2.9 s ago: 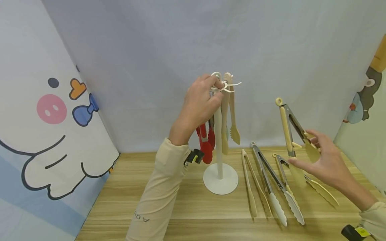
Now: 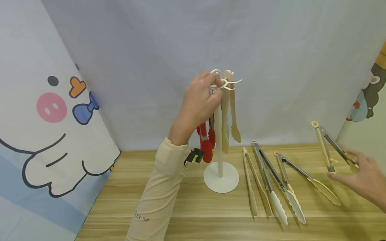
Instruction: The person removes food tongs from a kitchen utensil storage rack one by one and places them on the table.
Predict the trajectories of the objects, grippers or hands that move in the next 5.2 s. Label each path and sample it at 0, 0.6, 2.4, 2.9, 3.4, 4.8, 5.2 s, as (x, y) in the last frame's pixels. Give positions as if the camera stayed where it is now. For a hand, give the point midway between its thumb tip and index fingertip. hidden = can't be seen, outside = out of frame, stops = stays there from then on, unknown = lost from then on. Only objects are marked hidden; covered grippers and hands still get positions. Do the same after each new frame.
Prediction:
yellow silicone and steel tongs: (334, 157) (337, 166) hidden hidden (334, 183) (338, 201) (338, 201)
left hand: (217, 91) (216, 91) (211, 93) (210, 94) (210, 93) (195, 96) (193, 102)
right hand: (327, 159) (333, 166) unknown

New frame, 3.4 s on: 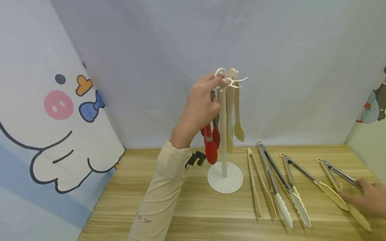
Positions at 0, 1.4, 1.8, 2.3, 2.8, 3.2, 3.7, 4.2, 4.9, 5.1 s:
yellow silicone and steel tongs: (344, 187) (353, 208) (353, 208) (353, 208) (353, 208) (353, 208) (353, 208) hidden hidden hidden
open red-tipped steel tongs: (209, 133) (209, 133) (209, 133) (209, 133) (209, 133) (209, 133) (204, 124) (205, 125) (204, 126) (202, 127)
left hand: (216, 92) (200, 95) (198, 101) (198, 107) (200, 111) (203, 116) (205, 121) (204, 123) stops
right hand: (338, 183) (316, 146) (304, 135) (286, 120) (269, 106) (248, 92) (225, 92) (216, 83) stops

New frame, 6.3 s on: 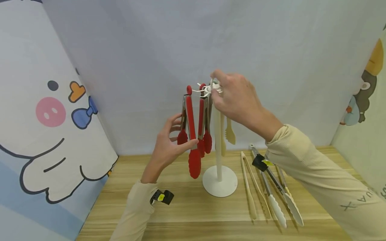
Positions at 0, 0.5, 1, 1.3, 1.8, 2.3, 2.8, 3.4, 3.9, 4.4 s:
open red-tipped steel tongs: (189, 130) (187, 133) (187, 137) (186, 140) (186, 145) (186, 150) (187, 156) (188, 162) (189, 166) hidden
left hand: (188, 126) (185, 129) (186, 133) (186, 135) (185, 139) (186, 143) (187, 149) (188, 154) (189, 157) unknown

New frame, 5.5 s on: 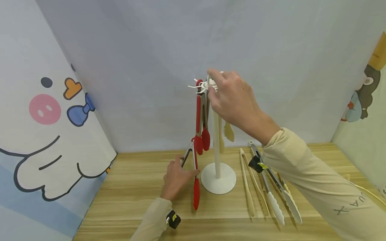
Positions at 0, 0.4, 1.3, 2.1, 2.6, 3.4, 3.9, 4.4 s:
open red-tipped steel tongs: hidden (190, 172) (191, 175) (192, 179) (193, 181) stops

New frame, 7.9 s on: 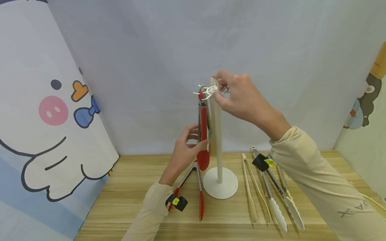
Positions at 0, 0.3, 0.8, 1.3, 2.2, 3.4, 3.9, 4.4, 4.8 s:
narrow red silicone and steel tongs: (203, 130) (203, 130) (201, 132) (197, 132) (187, 135) (171, 147) (165, 153) (163, 158) hidden
left hand: (202, 133) (201, 133) (199, 134) (195, 134) (186, 136) (172, 144) (166, 148) (163, 153) unknown

